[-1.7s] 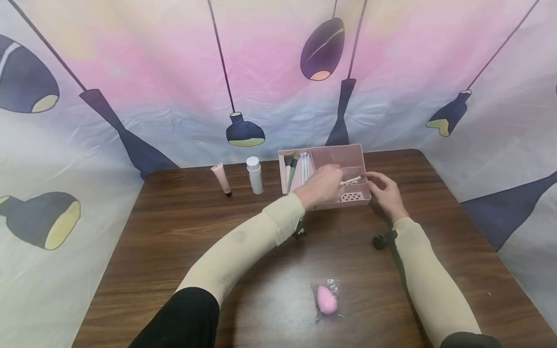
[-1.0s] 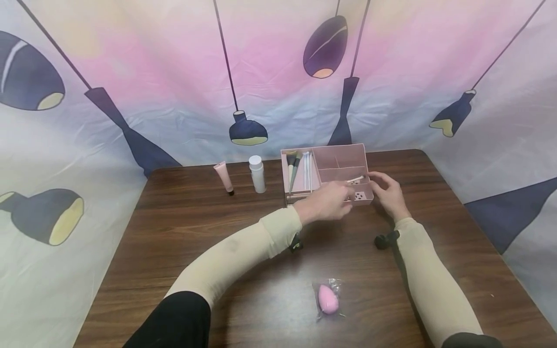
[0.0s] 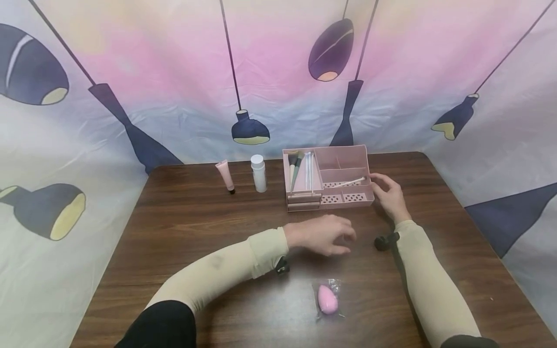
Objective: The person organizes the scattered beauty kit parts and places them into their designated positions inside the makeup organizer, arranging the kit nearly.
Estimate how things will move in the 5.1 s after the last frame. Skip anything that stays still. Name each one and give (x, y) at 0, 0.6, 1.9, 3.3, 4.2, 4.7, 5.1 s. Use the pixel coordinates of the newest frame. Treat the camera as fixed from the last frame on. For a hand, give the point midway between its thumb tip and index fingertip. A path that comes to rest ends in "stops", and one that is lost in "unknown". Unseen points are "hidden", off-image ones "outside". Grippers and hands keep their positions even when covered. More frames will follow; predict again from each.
pink makeup sponge in clear wrapper: (327, 299) (327, 299) (327, 301) (343, 251) (352, 208) hidden hidden
left hand: (345, 248) (343, 263) (320, 299) (333, 252) (342, 208) (332, 198) (333, 194)

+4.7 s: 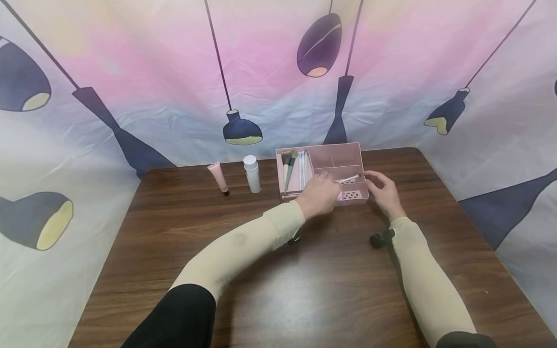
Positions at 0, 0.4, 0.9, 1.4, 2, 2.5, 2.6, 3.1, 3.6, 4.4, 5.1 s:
left hand: (327, 197) (328, 193) (327, 196) (327, 196) (320, 176) (285, 163) (277, 161) (229, 151) (207, 157) (201, 166) (205, 169)

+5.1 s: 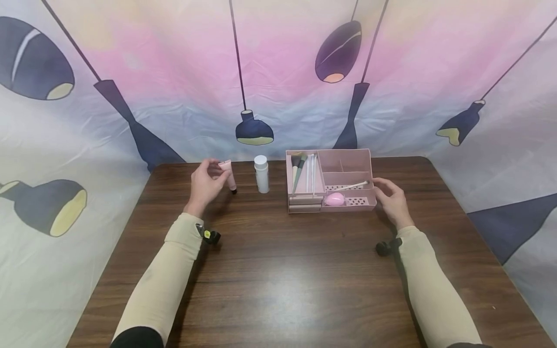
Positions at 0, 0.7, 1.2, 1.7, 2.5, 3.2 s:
pink cosmetic tube with black cap: (229, 176) (234, 164) (247, 144) (264, 133) (296, 131) (321, 137)
left hand: (217, 167) (223, 153) (237, 132) (255, 121) (290, 118) (318, 126)

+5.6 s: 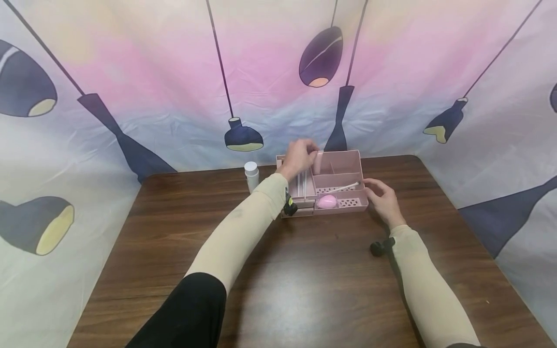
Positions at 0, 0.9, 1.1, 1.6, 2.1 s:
left hand: (312, 151) (312, 153) (311, 152) (301, 145) (281, 144)

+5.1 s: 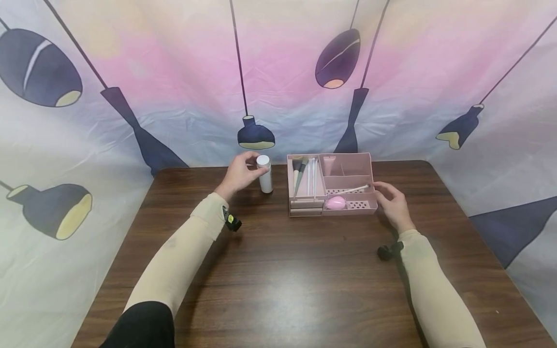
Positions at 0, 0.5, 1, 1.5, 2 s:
white bottle: (265, 174) (271, 158) (291, 142) (328, 133) (346, 139)
left hand: (258, 164) (263, 147) (285, 131) (323, 123) (343, 129)

